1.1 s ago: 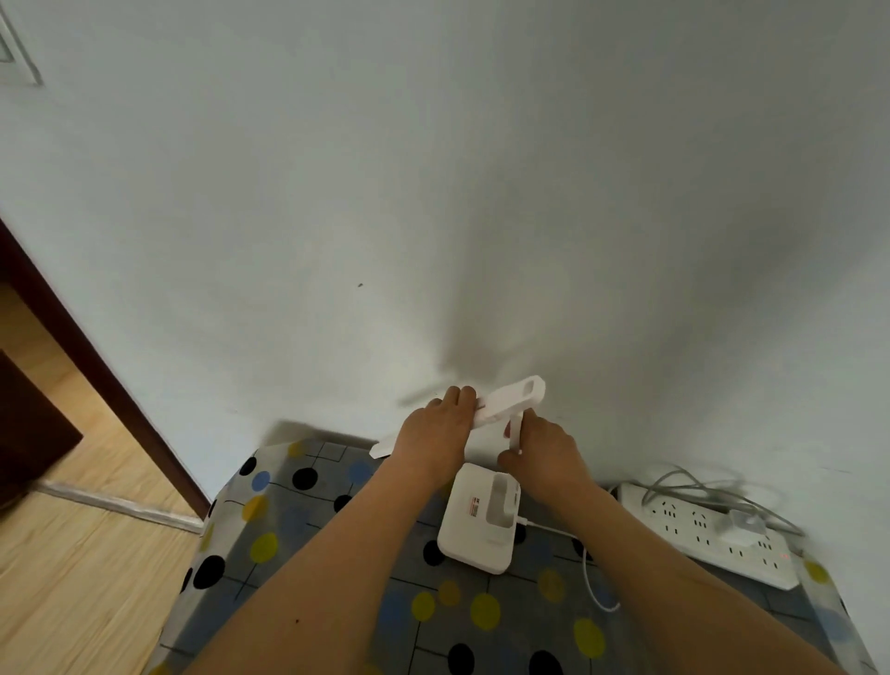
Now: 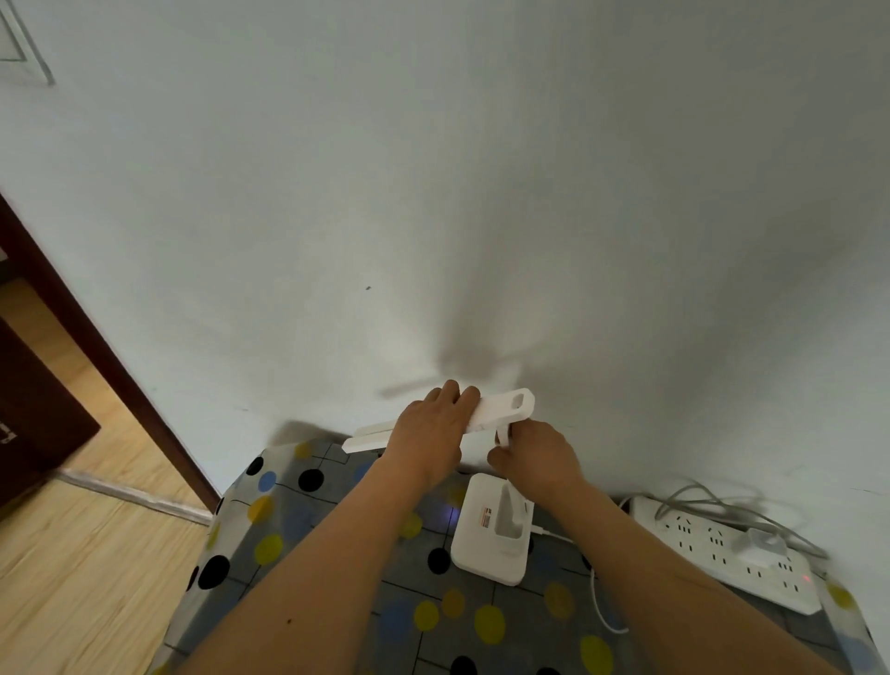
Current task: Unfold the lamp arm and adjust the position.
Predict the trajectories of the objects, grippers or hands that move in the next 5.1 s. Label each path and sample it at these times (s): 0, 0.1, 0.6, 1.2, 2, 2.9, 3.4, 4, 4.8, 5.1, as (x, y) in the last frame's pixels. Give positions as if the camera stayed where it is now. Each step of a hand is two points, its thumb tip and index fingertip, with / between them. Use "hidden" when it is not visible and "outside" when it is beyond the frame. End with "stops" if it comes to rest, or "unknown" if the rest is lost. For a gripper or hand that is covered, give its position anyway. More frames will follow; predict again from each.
white folding desk lamp: (502, 437) (500, 438) (501, 437) (506, 442) (497, 442) (538, 452) (547, 455) (546, 449) (557, 444) (551, 440)
left hand: (449, 437)/(471, 398) (447, 435)/(469, 396) (443, 403)/(467, 371) (438, 406)/(462, 380) (459, 506)/(468, 472) (495, 553)/(491, 478) (493, 555)/(491, 479) (444, 451)/(445, 443) (325, 321)/(360, 367) (370, 340)/(363, 371)
right hand: (495, 447)/(500, 439) (496, 447)/(500, 444) (494, 445)/(497, 444) (500, 450)/(501, 453) (485, 447)/(498, 452) (523, 451)/(527, 464) (536, 454)/(534, 463) (526, 454)/(533, 467) (538, 444)/(546, 448) (537, 443)/(544, 455)

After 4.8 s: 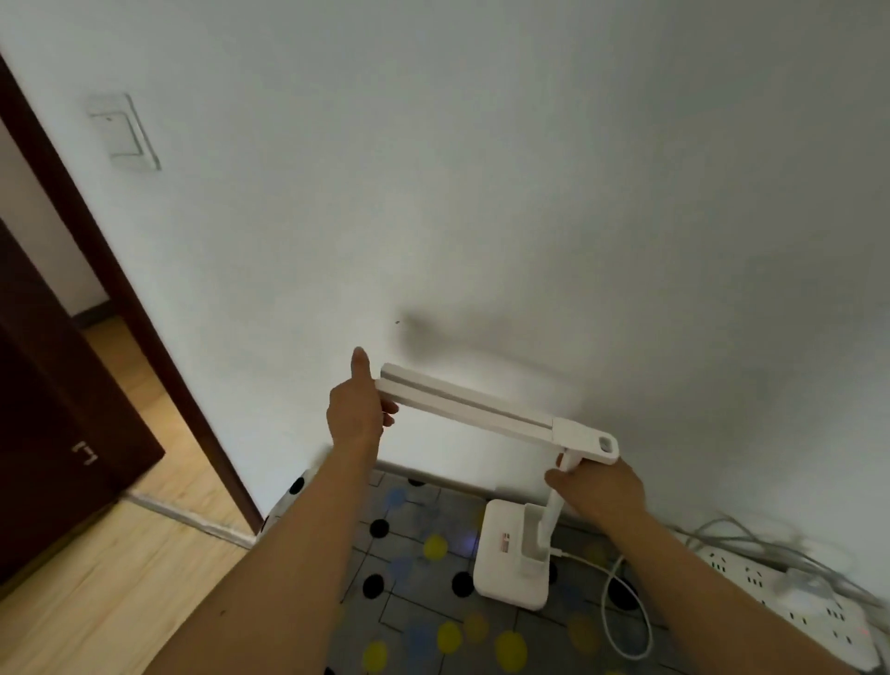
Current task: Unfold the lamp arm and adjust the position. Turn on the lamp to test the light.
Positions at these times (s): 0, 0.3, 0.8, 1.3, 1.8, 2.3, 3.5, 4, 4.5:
white folding desk lamp: (566, 465) (561, 462) (555, 461) (552, 480) stops
left hand: (358, 351)/(388, 392) (396, 368)/(390, 395) (397, 360)/(386, 386) (391, 436)/(401, 429) (481, 573)/(491, 528) (484, 561)/(496, 523) (487, 578)/(495, 526) (475, 564)/(488, 511) (487, 575)/(493, 519)
right hand: (554, 468)/(562, 472) (553, 467)/(561, 479) (546, 466)/(553, 461) (543, 527)/(560, 501) (581, 565)/(574, 557) (572, 557)/(559, 535) (561, 544)/(557, 519) stops

